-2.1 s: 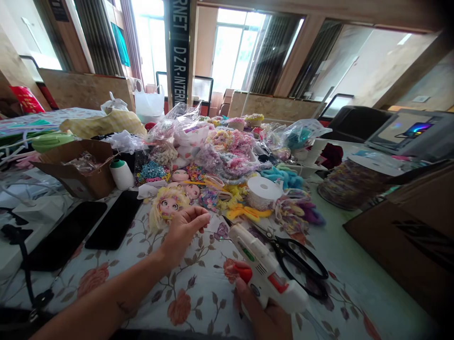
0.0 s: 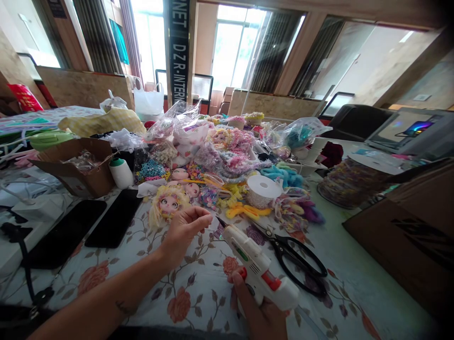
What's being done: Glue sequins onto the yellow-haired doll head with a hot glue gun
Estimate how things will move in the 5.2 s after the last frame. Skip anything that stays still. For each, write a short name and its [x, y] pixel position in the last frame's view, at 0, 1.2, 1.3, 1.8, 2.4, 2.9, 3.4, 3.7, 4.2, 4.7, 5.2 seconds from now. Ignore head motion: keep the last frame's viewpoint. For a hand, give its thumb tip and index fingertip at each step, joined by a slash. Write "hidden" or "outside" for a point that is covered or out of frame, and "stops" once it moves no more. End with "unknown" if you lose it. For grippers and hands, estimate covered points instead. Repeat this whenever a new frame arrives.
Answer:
white hot glue gun: [260, 267] [360, 234] [365, 232] [361, 233] stops
small iridescent sequin ornament: [214, 215] [215, 224] [215, 222] [214, 220] [214, 223] [216, 222] [219, 224] [218, 226] [219, 230] [215, 221] [215, 223]
left hand: [214, 215]/[211, 220] [216, 221]/[212, 227] [215, 220]/[212, 225] [215, 221]/[213, 221] [214, 222]/[213, 221] [215, 223]/[213, 223] [218, 226]/[217, 227] [220, 227]/[216, 230] [222, 230]/[220, 235] [214, 219]/[215, 223] [215, 220]/[214, 224]

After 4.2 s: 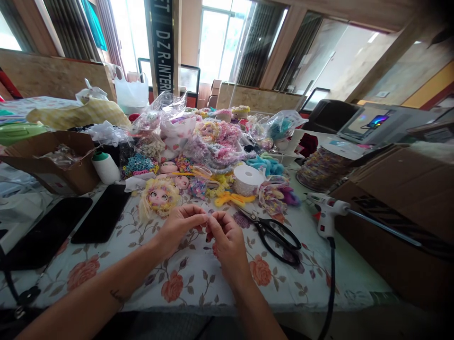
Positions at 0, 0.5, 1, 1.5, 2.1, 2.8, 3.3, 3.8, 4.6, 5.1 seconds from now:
small iridescent sequin ornament: [208, 215] [204, 208] [204, 209] [199, 200] [198, 200] [200, 200] [201, 200] [201, 199] [200, 202] [199, 203]
tiny clear sequin: hidden hidden [225, 220] [211, 201] [200, 199] [201, 199] [201, 199] [202, 198] hidden hidden
left hand: [211, 215]/[209, 220] [203, 206]/[204, 210] [204, 207]/[204, 211] [197, 198]/[196, 200] [196, 196]/[196, 198] [199, 200]/[200, 201] [200, 201]/[200, 200] [200, 201]/[200, 201] stops
right hand: [211, 214]/[211, 220] [234, 217]/[231, 218] [230, 221]/[229, 223] [216, 197]/[219, 196] [202, 198]/[203, 202] [203, 198]/[204, 203] [203, 197]/[204, 204] [202, 198]/[203, 204] [203, 197]/[203, 202] [202, 199]/[202, 206]

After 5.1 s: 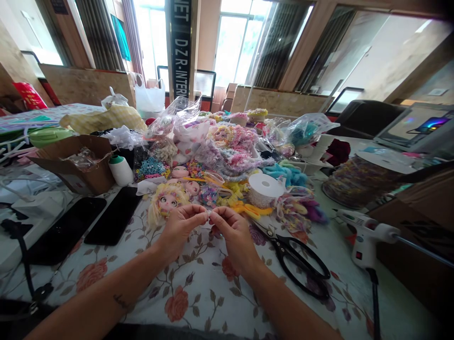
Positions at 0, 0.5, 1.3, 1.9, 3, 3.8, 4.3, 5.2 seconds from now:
white hot glue gun: [367, 234] [367, 234] [367, 234] [375, 236] [258, 271] [257, 270] [256, 270] [299, 258]
right hand: [211, 211]/[212, 218] [213, 209]/[212, 215] [251, 204]/[248, 202] [351, 243]/[367, 254] [233, 272]/[229, 292] [232, 273]/[232, 303] [234, 272]/[230, 298] [277, 260]/[272, 261]

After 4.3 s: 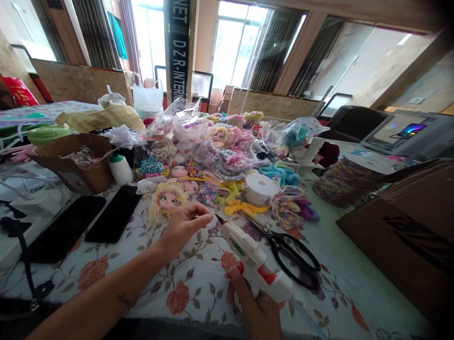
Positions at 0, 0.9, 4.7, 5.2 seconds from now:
white hot glue gun: [254, 262] [293, 250] hidden [294, 272]
small iridescent sequin ornament: [214, 214] [212, 215] [209, 233] [206, 227]
left hand: [214, 215]/[211, 218] [214, 214]/[211, 218] [202, 236]/[208, 243] [199, 228]/[205, 234]
right hand: [233, 265]/[229, 290] [273, 253]/[268, 255] unknown

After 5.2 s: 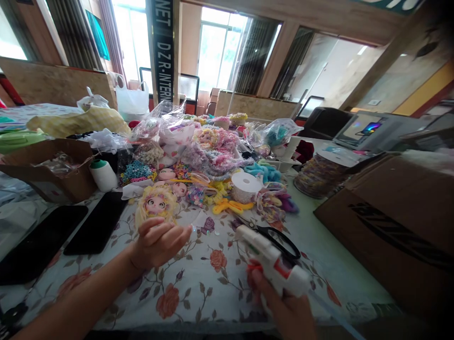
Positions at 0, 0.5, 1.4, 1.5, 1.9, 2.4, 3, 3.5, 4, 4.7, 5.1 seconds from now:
white hot glue gun: [273, 261] [330, 217] stops
yellow-haired doll head: [156, 204] [156, 204] [156, 204] [156, 204] [156, 204] [156, 204] [156, 204] [156, 204] [156, 204] [160, 207] [164, 214]
small iridescent sequin ornament: [193, 227] [182, 209] [193, 198] [192, 199] [196, 204] [199, 209] [199, 209] [197, 206] [200, 204] [184, 217] [184, 216]
left hand: [186, 229]/[192, 234] [176, 211]/[178, 212] [192, 200]/[191, 199] [191, 201]/[190, 199] [195, 206]/[195, 204] [197, 208]/[198, 206] [197, 210]/[198, 211] [195, 208]/[195, 209] [152, 185]/[150, 184] [160, 200]/[150, 192] [162, 208]/[155, 200]
right hand: [258, 267]/[251, 274] [316, 219]/[319, 229] [198, 199]/[197, 200] [194, 202]/[192, 202] [199, 205]/[199, 205] [204, 205]/[205, 208] [201, 206]/[203, 211] [198, 207]/[197, 208] [199, 205]/[200, 206] [186, 216]/[189, 220] [185, 215]/[185, 220]

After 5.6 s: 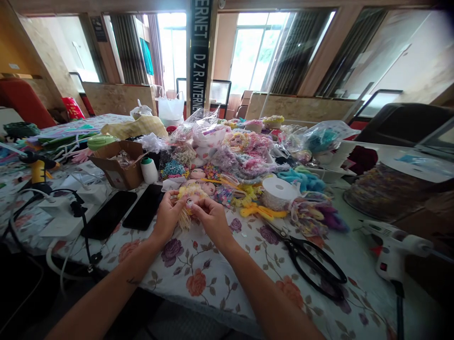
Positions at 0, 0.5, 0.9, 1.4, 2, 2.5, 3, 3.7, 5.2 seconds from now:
left hand: [188, 196]/[181, 193] [192, 199]/[187, 195] [192, 200]/[187, 196] [191, 199]/[186, 198] [191, 198]/[186, 197] [191, 199]/[188, 198] [190, 200]/[186, 199] stops

